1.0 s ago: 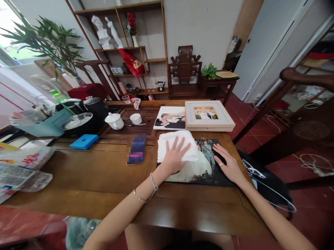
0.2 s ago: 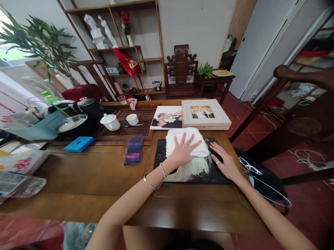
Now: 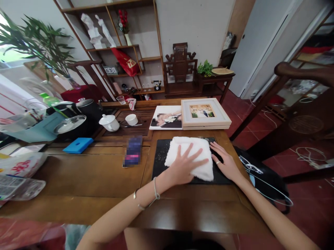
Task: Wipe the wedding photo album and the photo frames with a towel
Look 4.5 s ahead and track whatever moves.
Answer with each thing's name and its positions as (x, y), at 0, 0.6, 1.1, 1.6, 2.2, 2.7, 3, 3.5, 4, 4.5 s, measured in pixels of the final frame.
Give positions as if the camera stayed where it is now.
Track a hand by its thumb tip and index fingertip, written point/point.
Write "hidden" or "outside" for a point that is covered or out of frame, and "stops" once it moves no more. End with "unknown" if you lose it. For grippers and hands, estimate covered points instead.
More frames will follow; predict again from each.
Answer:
white folded towel: (190, 158) (194, 140) (191, 169) (188, 159) (174, 145) (177, 185) (169, 154) (178, 182) (168, 143) (184, 173)
left hand: (189, 173)/(209, 160) (193, 151)/(210, 144) (199, 188)/(211, 169) (201, 171)/(206, 153) (177, 158)/(189, 144) (176, 208)/(194, 185) (171, 167)/(180, 151) (173, 205)/(193, 183) (171, 154)/(180, 141) (182, 194)/(199, 174)

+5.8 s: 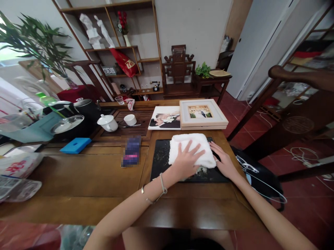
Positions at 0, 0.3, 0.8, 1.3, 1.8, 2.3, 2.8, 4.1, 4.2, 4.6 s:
white folded towel: (192, 150) (197, 186) (189, 143) (188, 153) (190, 149) (195, 180) (174, 143) (167, 172) (165, 159) (163, 152)
left hand: (197, 166)/(205, 151) (212, 215)/(214, 183) (192, 156)/(204, 146) (194, 167)/(201, 158) (197, 164)/(204, 148) (199, 203)/(213, 183) (180, 155)/(188, 142) (165, 191)/(184, 172) (166, 172)/(180, 156) (165, 166)/(177, 151)

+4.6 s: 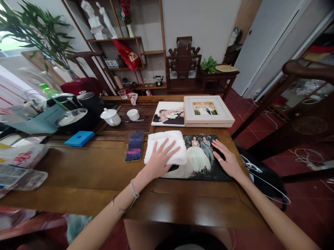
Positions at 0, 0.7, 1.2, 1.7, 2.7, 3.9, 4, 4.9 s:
white folded towel: (166, 148) (180, 140) (190, 151) (195, 153) (193, 156) (189, 144) (192, 153) (171, 160)
left hand: (168, 162)/(181, 148) (186, 154)/(194, 140) (197, 169)/(206, 153) (199, 172)/(212, 158) (192, 171)/(209, 159) (199, 161)/(205, 144) (202, 172)/(209, 153) (174, 179)/(188, 160)

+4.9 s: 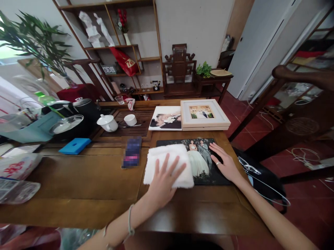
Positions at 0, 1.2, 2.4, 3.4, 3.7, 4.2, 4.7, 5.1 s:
white folded towel: (169, 165) (163, 164) (186, 169) (190, 154) (191, 149) (202, 189) (191, 147) (192, 156)
left hand: (172, 186)/(186, 166) (164, 181)/(178, 162) (190, 177)/(197, 157) unknown

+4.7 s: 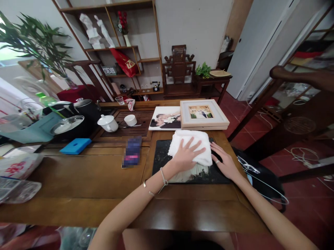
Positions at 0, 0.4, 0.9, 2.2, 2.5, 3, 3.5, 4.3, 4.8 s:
white folded towel: (190, 147) (192, 155) (192, 148) (187, 167) (176, 159) (164, 154) (170, 166) (162, 163) (162, 165)
left hand: (194, 161)/(206, 149) (196, 171)/(207, 156) (195, 162)/(206, 150) (193, 184)/(204, 165) (181, 176)/(192, 157) (169, 169)/(179, 151) (171, 186)/(187, 166) (162, 181)/(177, 162) (162, 184)/(178, 163)

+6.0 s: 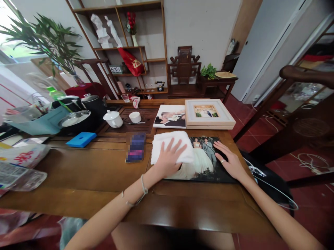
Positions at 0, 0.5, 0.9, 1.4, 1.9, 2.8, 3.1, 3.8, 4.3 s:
white folded towel: (172, 148) (183, 172) (183, 141) (196, 154) (200, 167) (197, 164) (198, 138) (193, 170) (197, 166)
left hand: (177, 162)/(186, 146) (186, 193)/(201, 170) (189, 155)/(197, 140) (203, 173)/(212, 155) (210, 187)/(218, 167) (199, 179)/(214, 165) (194, 149)/(210, 139) (205, 194)/(209, 168) (209, 190)/(216, 165)

